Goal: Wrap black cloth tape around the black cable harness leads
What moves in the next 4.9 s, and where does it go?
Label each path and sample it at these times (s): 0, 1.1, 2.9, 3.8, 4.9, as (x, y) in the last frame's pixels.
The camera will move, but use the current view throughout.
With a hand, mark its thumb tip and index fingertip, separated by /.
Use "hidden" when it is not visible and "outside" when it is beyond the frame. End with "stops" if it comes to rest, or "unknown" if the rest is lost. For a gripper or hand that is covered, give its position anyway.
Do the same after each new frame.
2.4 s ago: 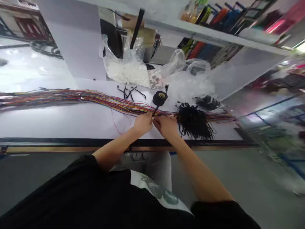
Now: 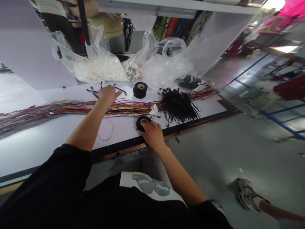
short black cable lead: hidden hidden (153, 145) (163, 152) (121, 110)
short black cable lead: hidden hidden (157, 167) (178, 167) hidden
left hand: (130, 93)/(124, 98) (161, 109)/(159, 104) unknown
right hand: (142, 131)/(141, 124) (155, 115)/(154, 119) (158, 172)/(158, 171) (172, 168)/(171, 168) unknown

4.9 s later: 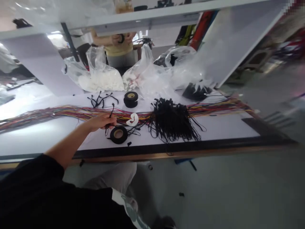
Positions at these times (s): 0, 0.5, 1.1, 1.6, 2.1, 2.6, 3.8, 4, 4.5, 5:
black cloth tape roll: (119, 134) (119, 134) (119, 134) (112, 135) (102, 142) (103, 153) (99, 147) (105, 163) (111, 134) (93, 141)
short black cable lead: (110, 117) (107, 113) (113, 123) (118, 125) (121, 130) (126, 136) (132, 138) (130, 137) (132, 137) (131, 142)
left hand: (116, 120)/(114, 125) (111, 109)/(108, 113) (90, 138)/(97, 136) (93, 137)/(97, 134) (90, 142)/(94, 139) (98, 147)/(98, 148) (102, 148)/(101, 151) (99, 154)/(103, 148) (110, 144)/(110, 146) (86, 151)/(104, 141)

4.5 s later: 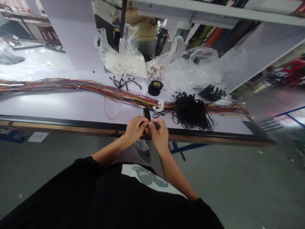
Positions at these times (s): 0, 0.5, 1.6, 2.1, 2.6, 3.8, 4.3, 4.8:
black cloth tape roll: (147, 116) (140, 117) (142, 117) (150, 141) (151, 123) (148, 129) (138, 119) (147, 138)
short black cable lead: (152, 123) (153, 127) (157, 127) (155, 130) (155, 129) (156, 123) (151, 130) (156, 127)
left hand: (146, 123)/(147, 125) (144, 123)/(146, 120) (146, 120)/(147, 121) (150, 136)/(147, 130) (150, 129)/(148, 129) (142, 125)/(144, 126) (143, 116)/(143, 122) (143, 156)/(146, 135)
right hand: (150, 122)/(150, 121) (152, 123)/(153, 128) (154, 124)/(155, 128) (154, 127)/(155, 133) (154, 125)/(155, 131) (151, 122)/(153, 126) (147, 129)/(149, 134) (149, 124)/(153, 131)

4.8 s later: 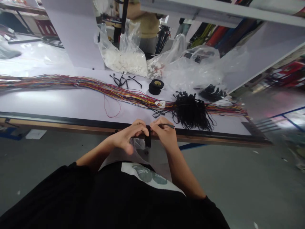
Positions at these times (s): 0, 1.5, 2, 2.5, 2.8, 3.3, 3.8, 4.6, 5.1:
black cloth tape roll: (148, 137) (144, 116) (147, 141) (154, 127) (150, 117) (152, 144) (154, 120) (155, 137) (155, 128)
short black cable lead: (157, 126) (155, 127) (164, 123) (165, 126) (162, 127) (168, 126) (167, 128) (169, 127) (166, 120)
left hand: (144, 155)/(146, 134) (144, 121)/(140, 120) (147, 160)/(153, 131) (152, 129)/(149, 127) (153, 125)/(149, 124) (151, 163)/(158, 133) (153, 128)/(152, 126) (157, 150)/(156, 133) (154, 121)/(154, 123)
right hand: (150, 123)/(154, 130) (149, 123)/(150, 125) (157, 119)/(159, 125) (159, 123)/(160, 126) (155, 124)/(157, 128) (160, 122)/(162, 128) (158, 125)/(159, 128) (157, 124)/(161, 130) (157, 120)/(158, 120)

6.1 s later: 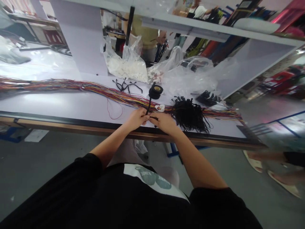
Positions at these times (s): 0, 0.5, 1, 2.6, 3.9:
black cloth tape roll: (158, 120) (153, 121) (161, 115) (158, 122) hidden
short black cable lead: (149, 105) (139, 114) (150, 115) (118, 82) (116, 83)
left hand: (148, 117)/(147, 117) (143, 129)/(141, 132) (148, 131)/(146, 133) (124, 84)/(124, 88) (172, 125)/(172, 125)
right hand: (149, 118)/(147, 119) (147, 127)/(147, 127) (155, 117)/(154, 119) (182, 118)/(179, 118) (175, 111)/(176, 120)

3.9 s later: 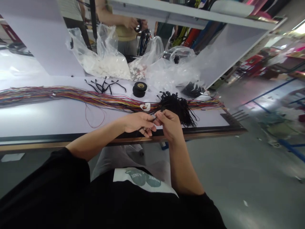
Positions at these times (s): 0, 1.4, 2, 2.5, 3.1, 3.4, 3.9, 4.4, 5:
black cloth tape roll: hidden (149, 127) (146, 113) (142, 142) (139, 113) (133, 118) (140, 118) (136, 116) (139, 147)
short black cable lead: (154, 118) (139, 120) (142, 127) (150, 124) (147, 125) (145, 128) (146, 129) (146, 128) (149, 126)
left hand: (156, 125)/(156, 126) (139, 121)/(139, 122) (141, 126)/(136, 128) (141, 129)/(141, 127) (142, 125)/(138, 121) (138, 120)/(141, 121) (143, 138)/(142, 129) (141, 125)/(137, 119) (138, 157)/(140, 136)
right hand: (157, 111)/(160, 120) (146, 129)/(144, 120) (146, 126)/(140, 122) (148, 123)/(149, 128) (147, 122)/(147, 125) (144, 125)/(145, 127) (146, 125)/(147, 128) (144, 124)/(145, 127) (144, 123)/(149, 128)

